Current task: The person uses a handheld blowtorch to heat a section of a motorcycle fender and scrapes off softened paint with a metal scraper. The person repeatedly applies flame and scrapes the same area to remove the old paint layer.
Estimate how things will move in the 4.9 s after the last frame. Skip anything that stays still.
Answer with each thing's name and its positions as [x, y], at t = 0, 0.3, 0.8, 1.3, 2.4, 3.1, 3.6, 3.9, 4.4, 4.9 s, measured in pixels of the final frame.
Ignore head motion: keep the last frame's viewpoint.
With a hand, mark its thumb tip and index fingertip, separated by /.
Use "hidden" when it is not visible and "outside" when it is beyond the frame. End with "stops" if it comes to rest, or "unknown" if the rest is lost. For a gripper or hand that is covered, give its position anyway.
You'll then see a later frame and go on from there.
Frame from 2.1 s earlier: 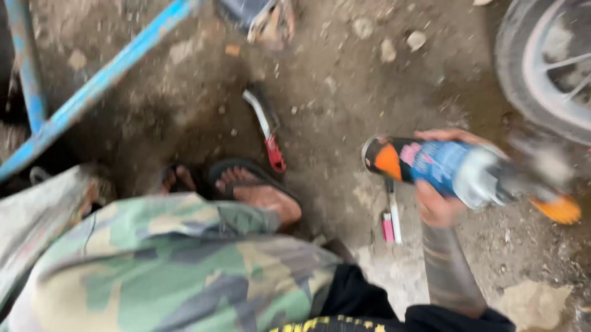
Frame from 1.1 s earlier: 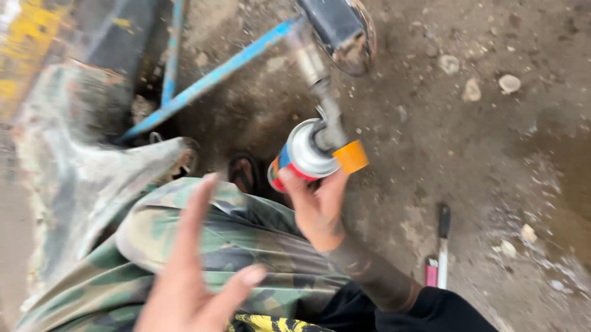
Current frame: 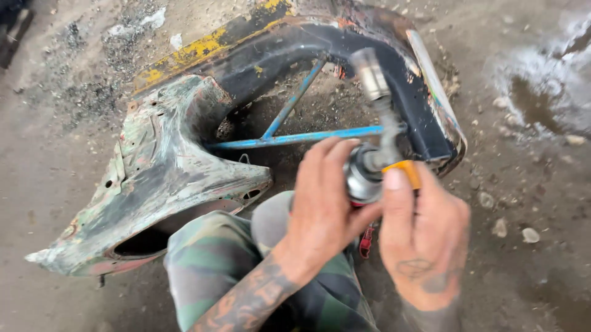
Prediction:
red gas canister blowtorch with orange knob: [368, 171] [369, 136] [327, 132] [358, 162] [344, 154] [348, 154] [361, 151] [360, 149] [327, 129] [307, 150]
left hand: [391, 200]/[354, 143] [384, 152]/[352, 106] [334, 141]/[314, 115] [383, 171]/[359, 143] [365, 158]/[341, 138] [369, 164]/[346, 139] [373, 162]/[355, 137] [373, 163]/[358, 136] [335, 153]/[313, 99] [318, 167]/[295, 125]
right hand: [396, 174]/[392, 188] [392, 128]/[424, 133] [335, 116]/[367, 133] [376, 135]/[381, 156] [353, 131]/[375, 143] [360, 131]/[368, 150] [383, 133]/[397, 161] unknown

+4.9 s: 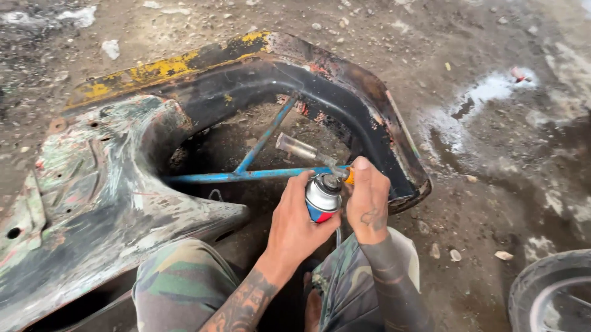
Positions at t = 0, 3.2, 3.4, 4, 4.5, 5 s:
red gas canister blowtorch with orange knob: [323, 196] hidden hidden [303, 194] [304, 192] [319, 195]
pink lighter: hidden outside outside [368, 238] [348, 176] [351, 183]
right hand: [363, 160]/[350, 187] outside outside [370, 238]/[368, 227] [352, 171]/[347, 179] [356, 178]/[350, 186]

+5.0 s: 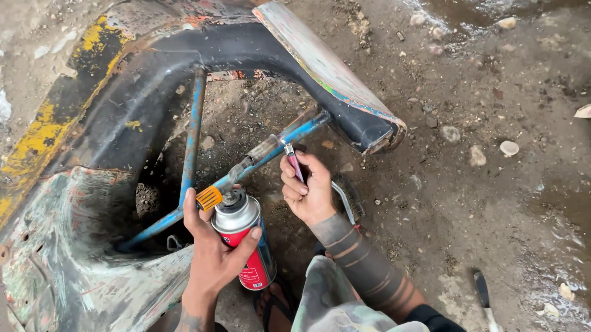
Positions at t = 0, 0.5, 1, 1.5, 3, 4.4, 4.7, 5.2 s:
red gas canister blowtorch with orange knob: [237, 219] [254, 213] [279, 203] [293, 191] [281, 187] [280, 170] [281, 166] [282, 165]
pink lighter: [294, 163] [308, 162] [329, 194] [377, 229] [407, 233] stops
metal scraper with dark blade and silver handle: [487, 308] [487, 308] [487, 308] [487, 308] [487, 308] [425, 207] [411, 183] [409, 176]
left hand: [255, 232]/[195, 191] [269, 225]/[211, 184] [292, 215]/[244, 170] [306, 209]/[264, 160] [291, 198]/[259, 148] [292, 184]/[270, 131] [291, 182]/[272, 130] [294, 180]/[279, 128]
right hand: [297, 153]/[294, 169] [311, 155]/[307, 169] [331, 190]/[333, 200] [379, 224]/[373, 210] [437, 280]/[439, 269] [446, 256]/[449, 228] [433, 229]/[439, 207] [442, 214]/[446, 200]

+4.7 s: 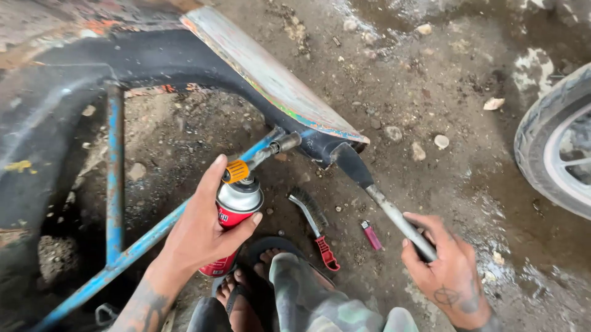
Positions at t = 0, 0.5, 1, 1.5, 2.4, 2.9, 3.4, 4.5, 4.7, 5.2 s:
red gas canister blowtorch with orange knob: [238, 203] [240, 203] [243, 201] [243, 202] [243, 203] [237, 201] [225, 194] [219, 201] [221, 200] [224, 197]
metal scraper with dark blade and silver handle: [379, 198] [377, 194] [370, 187] [365, 180] [361, 178] [347, 162] [331, 154] [340, 175] [330, 163] [352, 174]
left hand: [253, 220]/[221, 162] [256, 218]/[229, 160] [259, 218]/[229, 160] [259, 218]/[229, 160] [259, 219]/[227, 160] [254, 216]/[221, 157] [243, 205]/[200, 147] [242, 211]/[204, 144] [240, 207]/[201, 141] [244, 206]/[203, 143]
right hand: [407, 243]/[409, 219] [418, 230]/[419, 215] [407, 221]/[411, 210] [398, 218]/[399, 202] [393, 215]/[391, 198] [373, 196]/[374, 180] [351, 185]/[351, 170] [364, 209]/[370, 198] [356, 193]/[360, 185] [378, 212]/[385, 200]

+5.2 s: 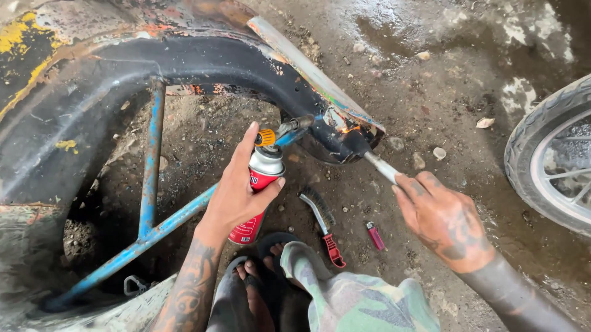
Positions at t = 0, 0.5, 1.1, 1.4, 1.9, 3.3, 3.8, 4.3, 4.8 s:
red gas canister blowtorch with orange knob: [264, 169] [263, 167] [263, 166] [262, 164] [256, 162] [239, 157] [241, 156] [243, 158] [252, 159]
metal scraper with dark blade and silver handle: [372, 160] [369, 153] [344, 138] [342, 134] [324, 124] [324, 136] [309, 114] [332, 146] [334, 141]
left hand: [279, 180]/[253, 120] [278, 181]/[251, 121] [276, 177]/[246, 117] [277, 174]/[247, 117] [270, 172]/[233, 114] [257, 166]/[213, 112] [259, 164]/[216, 110] [262, 168]/[224, 112] [269, 169]/[238, 116]
right hand: [393, 194]/[399, 184] [386, 181]/[389, 174] [359, 167]/[363, 158] [356, 164]/[360, 156] [338, 154]/[343, 147] [333, 160]/[336, 151] [323, 153]/[325, 140] [346, 172]/[346, 159] [351, 173]/[352, 159]

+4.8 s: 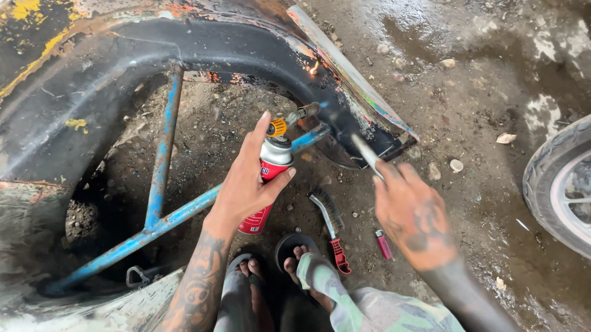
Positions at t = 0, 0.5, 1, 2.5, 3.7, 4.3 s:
red gas canister blowtorch with orange knob: [275, 158] [282, 157] [282, 158] [306, 190] [296, 197] [274, 215]
metal scraper with dark blade and silver handle: [361, 146] [365, 151] [360, 148] [422, 209] [416, 210] [415, 212]
left hand: [291, 170]/[265, 111] [301, 170]/[278, 108] [298, 169]/[275, 108] [319, 204]/[296, 154] [308, 212]/[280, 163] [289, 230]/[251, 175]
right hand: [377, 181]/[378, 166] [385, 183]/[382, 173] [377, 178]/[375, 168] [439, 256]/[450, 240] [435, 258]/[445, 242] [434, 261]/[444, 244]

